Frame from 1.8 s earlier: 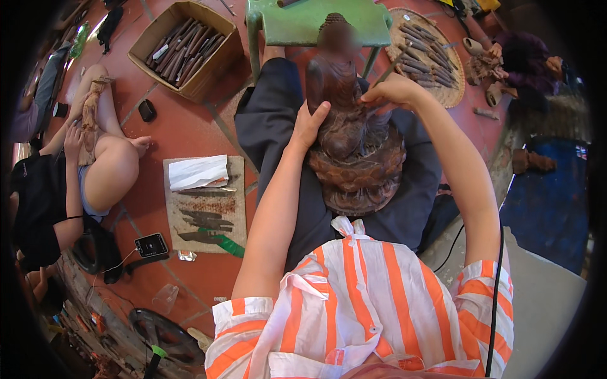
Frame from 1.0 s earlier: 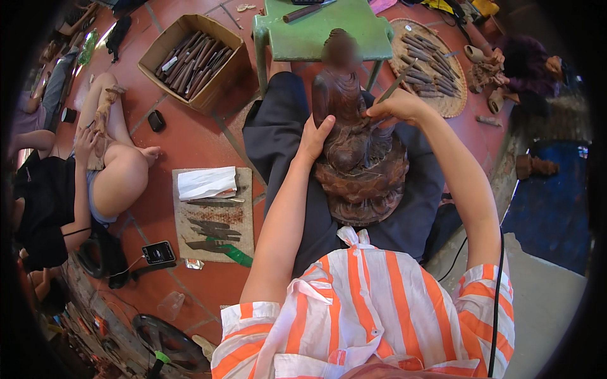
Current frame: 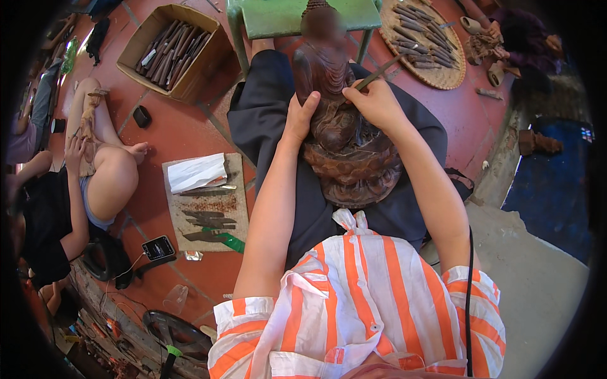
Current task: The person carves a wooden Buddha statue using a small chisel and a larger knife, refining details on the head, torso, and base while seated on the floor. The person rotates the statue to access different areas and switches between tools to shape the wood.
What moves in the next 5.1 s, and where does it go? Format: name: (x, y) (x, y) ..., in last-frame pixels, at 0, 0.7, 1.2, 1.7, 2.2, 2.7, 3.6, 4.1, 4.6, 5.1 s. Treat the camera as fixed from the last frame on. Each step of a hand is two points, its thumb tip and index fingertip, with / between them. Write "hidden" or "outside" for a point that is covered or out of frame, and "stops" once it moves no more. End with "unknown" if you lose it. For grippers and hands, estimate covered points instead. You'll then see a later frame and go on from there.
long flat metal carving blade: (376, 75) (389, 79) (387, 79) (397, 81) (388, 83) (392, 70) (378, 65) (399, 87) (437, 121) (420, 125)
left hand: (316, 91)/(317, 81) (318, 92)/(316, 81) (318, 93)/(317, 82) (318, 92)/(316, 81) (315, 93)/(314, 84) (313, 92)/(315, 84) (314, 93)/(315, 83) (306, 92)/(307, 84) (329, 97)/(314, 72) (328, 111)/(332, 99)
right hand: (346, 91)/(351, 99) (354, 91)/(355, 98) (352, 94)/(355, 100) (360, 89)/(361, 97) (352, 95)/(355, 101) (359, 81)/(361, 87) (348, 89)/(352, 92) (371, 88)/(364, 90) (413, 107)/(410, 108) (416, 110)/(401, 103)

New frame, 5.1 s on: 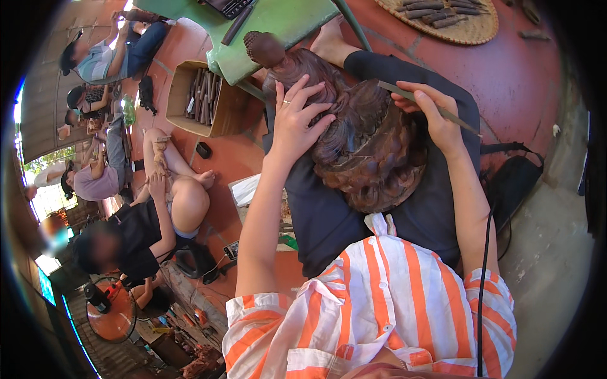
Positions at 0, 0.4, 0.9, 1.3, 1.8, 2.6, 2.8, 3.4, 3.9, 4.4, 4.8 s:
long flat metal carving blade: (430, 106) (405, 118) (372, 135) (375, 134) (377, 132) (388, 144) (383, 157) (383, 139) (378, 147) (391, 143) (395, 138)
left hand: (330, 119)/(328, 107) (307, 129)/(299, 106) (333, 153)/(290, 129) (335, 153)/(296, 124) (336, 153)/(297, 125) (317, 128)/(305, 102) (323, 127)/(316, 98) (337, 124)/(327, 106) (332, 129)/(326, 110) (341, 127)/(328, 112) (343, 122)/(331, 107)
right hand: (418, 89)/(400, 86) (366, 139)/(366, 129) (352, 137)/(347, 125) (354, 133)/(350, 123) (355, 130)/(351, 120) (379, 143)/(367, 130) (368, 150)/(357, 132) (375, 139)/(366, 128) (371, 149)/(361, 134) (382, 145)/(371, 130) (386, 141)/(376, 127)

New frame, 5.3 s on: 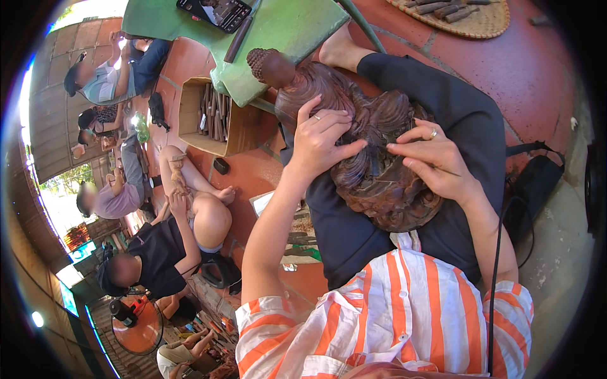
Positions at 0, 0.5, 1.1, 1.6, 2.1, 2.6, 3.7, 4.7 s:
long flat metal carving blade: (415, 160) (406, 163) (418, 156) (405, 163) (409, 159) (417, 159) (400, 162) (419, 149)
left hand: (362, 143)/(347, 128) (358, 147)/(347, 131) (359, 140)/(349, 125) (357, 148)/(349, 127) (357, 146)/(347, 127) (364, 143)/(349, 123) (355, 143)/(339, 129) (331, 150)/(294, 118)
right hand: (406, 163)/(394, 149) (400, 164)/(387, 151) (405, 156)/(395, 144) (394, 165)/(383, 153) (397, 160)/(386, 149) (402, 161)/(393, 150) (395, 164)/(387, 153) (397, 150)/(393, 139)

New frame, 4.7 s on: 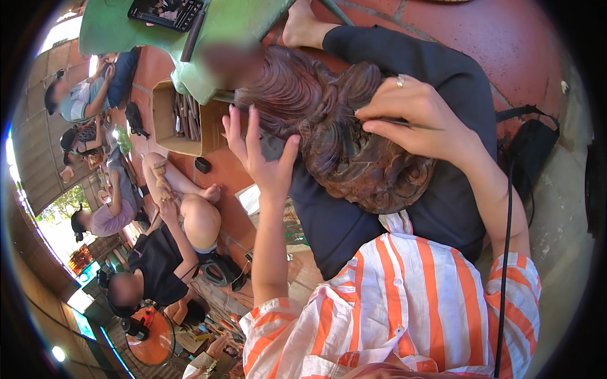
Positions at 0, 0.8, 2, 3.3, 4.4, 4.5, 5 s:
long flat metal carving blade: (396, 123) (383, 84) (370, 62) (360, 52) (381, 59) (379, 62) (368, 52)
left hand: (302, 136)/(257, 108) (343, 159)/(278, 137) (343, 160)/(278, 139) (342, 159)/(278, 137) (338, 159)/(278, 138) unknown
right hand: (372, 127)/(366, 116) (339, 109)/(339, 103) (340, 99)/(341, 96) (337, 91)/(339, 89) (346, 96)/(343, 93) (345, 98)/(342, 95) (340, 94)/(340, 89)

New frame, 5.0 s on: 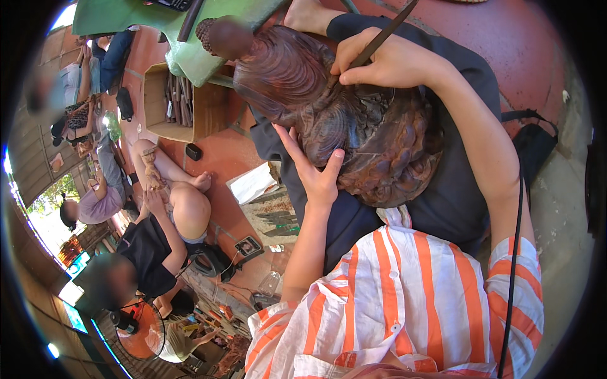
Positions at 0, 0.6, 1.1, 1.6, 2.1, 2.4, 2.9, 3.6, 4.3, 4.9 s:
long flat metal carving blade: (378, 41) (457, 68) (370, 162) (359, 153) (364, 150) (361, 153) (359, 156) (352, 158) (363, 174) (419, 157)
left hand: (342, 150)/(275, 125) (341, 148)/(276, 126) (389, 183)/(391, 189) (362, 158)/(364, 181) (369, 156)/(366, 176) (367, 157)/(367, 177) (367, 157)/(373, 179) (360, 168)/(350, 185) (377, 188)/(359, 201) (353, 165)/(352, 153)
right hand: (346, 82)/(346, 77) (399, 69)/(398, 67) (357, 139)/(353, 112) (346, 146)/(345, 108) (349, 144)/(344, 106) (350, 145)/(344, 109) (346, 145)/(341, 110) (355, 150)/(341, 114) (359, 156)/(348, 131) (391, 158)/(380, 148)

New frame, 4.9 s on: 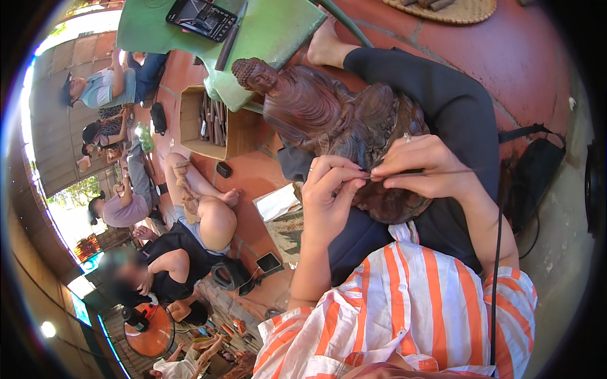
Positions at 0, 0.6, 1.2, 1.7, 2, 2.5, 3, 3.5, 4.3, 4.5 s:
long flat metal carving blade: (417, 174) (410, 170) (395, 132) (397, 131) (403, 132) (403, 126) (399, 126) (395, 123) (427, 100) (415, 115)
left hand: (362, 182)/(360, 172) (353, 169)/(353, 152) (340, 135)/(335, 116) (339, 134)/(335, 121) (337, 137)/(335, 122) (340, 134)/(333, 124) (340, 135)/(332, 126) (340, 136)/(332, 127) (298, 117)/(296, 106) (276, 130)/(262, 116)
right hand: (392, 176)/(381, 167) (392, 167)/(396, 163) (370, 134)/(376, 133) (370, 133)/(376, 134) (377, 133)/(384, 132) (376, 135)/(377, 132) (374, 136)/(376, 135) (376, 134)/(373, 132) (401, 102)/(406, 97) (385, 115)/(392, 111)

